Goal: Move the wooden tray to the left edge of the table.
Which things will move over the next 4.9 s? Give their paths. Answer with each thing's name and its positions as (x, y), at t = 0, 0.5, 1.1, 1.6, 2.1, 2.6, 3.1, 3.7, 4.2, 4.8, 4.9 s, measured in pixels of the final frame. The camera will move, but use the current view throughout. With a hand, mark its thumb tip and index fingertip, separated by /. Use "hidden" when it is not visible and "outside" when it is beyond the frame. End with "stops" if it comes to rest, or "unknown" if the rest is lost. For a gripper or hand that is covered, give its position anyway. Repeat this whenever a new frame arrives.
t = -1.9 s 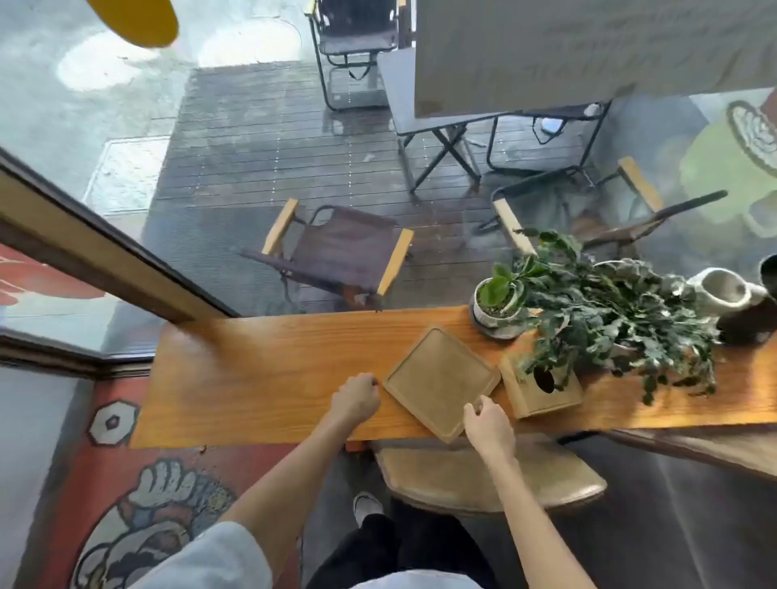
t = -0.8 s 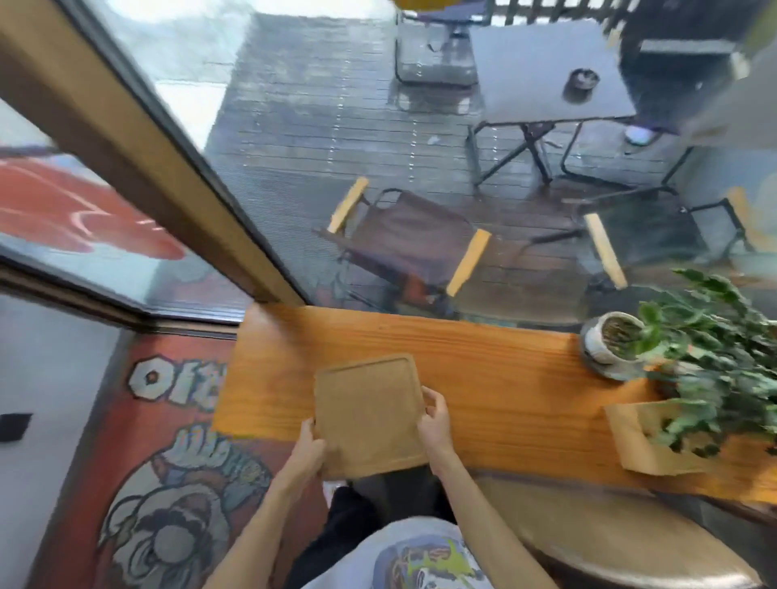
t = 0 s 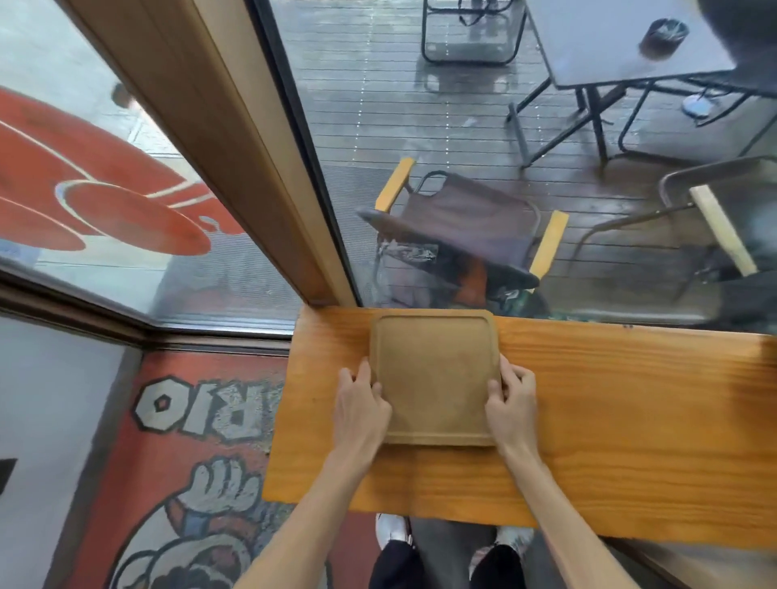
left hand: (374, 383)/(362, 355) (386, 412)/(380, 380) (398, 444)/(382, 389) (400, 445)/(390, 393) (397, 450)/(390, 394) (396, 449)/(389, 395) (396, 447)/(389, 393) (399, 443)/(392, 391) (398, 445)/(394, 392) (369, 444)/(378, 389) (371, 457)/(371, 419)
right hand: (494, 383)/(502, 356) (470, 408)/(480, 367) (451, 439)/(452, 393) (450, 443)/(449, 395) (450, 442)/(449, 395) (449, 441)/(451, 398) (449, 441)/(450, 398) (449, 442)/(448, 396) (449, 442)/(447, 397) (467, 433)/(463, 401) (507, 444)/(497, 468)

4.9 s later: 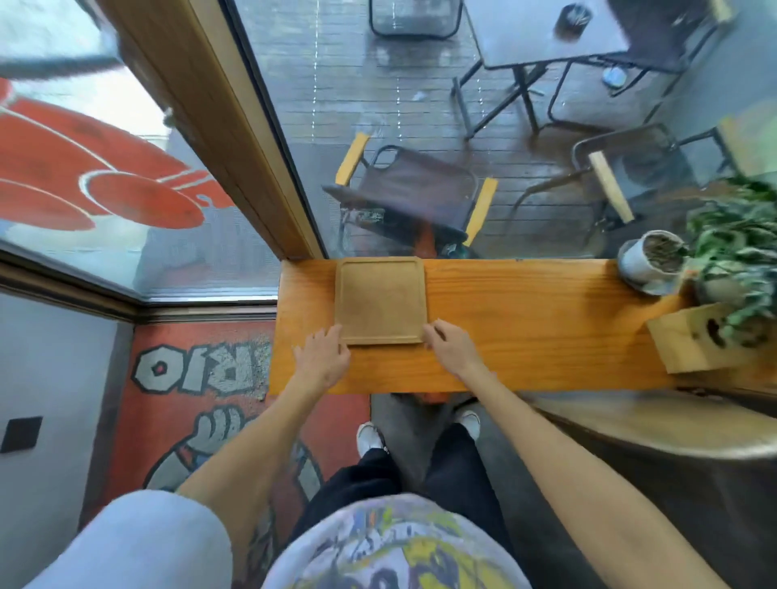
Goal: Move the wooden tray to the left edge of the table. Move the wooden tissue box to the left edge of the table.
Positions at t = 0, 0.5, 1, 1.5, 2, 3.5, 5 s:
wooden tissue box: (707, 338) (707, 338) (707, 338) (707, 338) (706, 340) (423, 422) (295, 348)
left hand: (342, 346)/(341, 328) (455, 345)/(455, 324) (653, 326)/(631, 347) (703, 325)/(691, 338) (705, 343)/(674, 338) (385, 508)/(356, 455) (280, 343)/(271, 328)
right hand: (425, 328)/(421, 344) (608, 400)/(589, 397) outside outside (752, 339)/(750, 343) (473, 427)/(451, 382) (296, 354)/(319, 332)

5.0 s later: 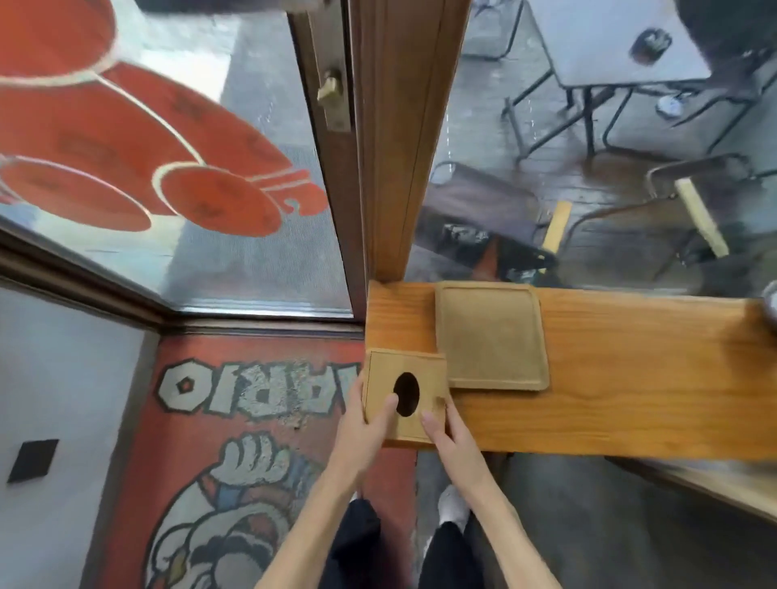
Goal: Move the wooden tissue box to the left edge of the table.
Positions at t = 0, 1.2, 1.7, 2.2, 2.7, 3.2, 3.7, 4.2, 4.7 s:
wooden tissue box: (407, 396) (402, 403) (402, 403) (400, 407) stops
left hand: (402, 392)/(376, 368) (381, 416)/(365, 389) (374, 421)/(364, 391) (374, 424)/(368, 396) (375, 425)/(366, 397) (373, 423)/(363, 394) (394, 417)/(365, 373) stops
right hand: (422, 409)/(437, 378) (407, 444)/(438, 409) (402, 442)/(440, 405) (406, 443)/(439, 408) (407, 443)/(437, 410) (408, 450)/(435, 408) (420, 416)/(418, 413) stops

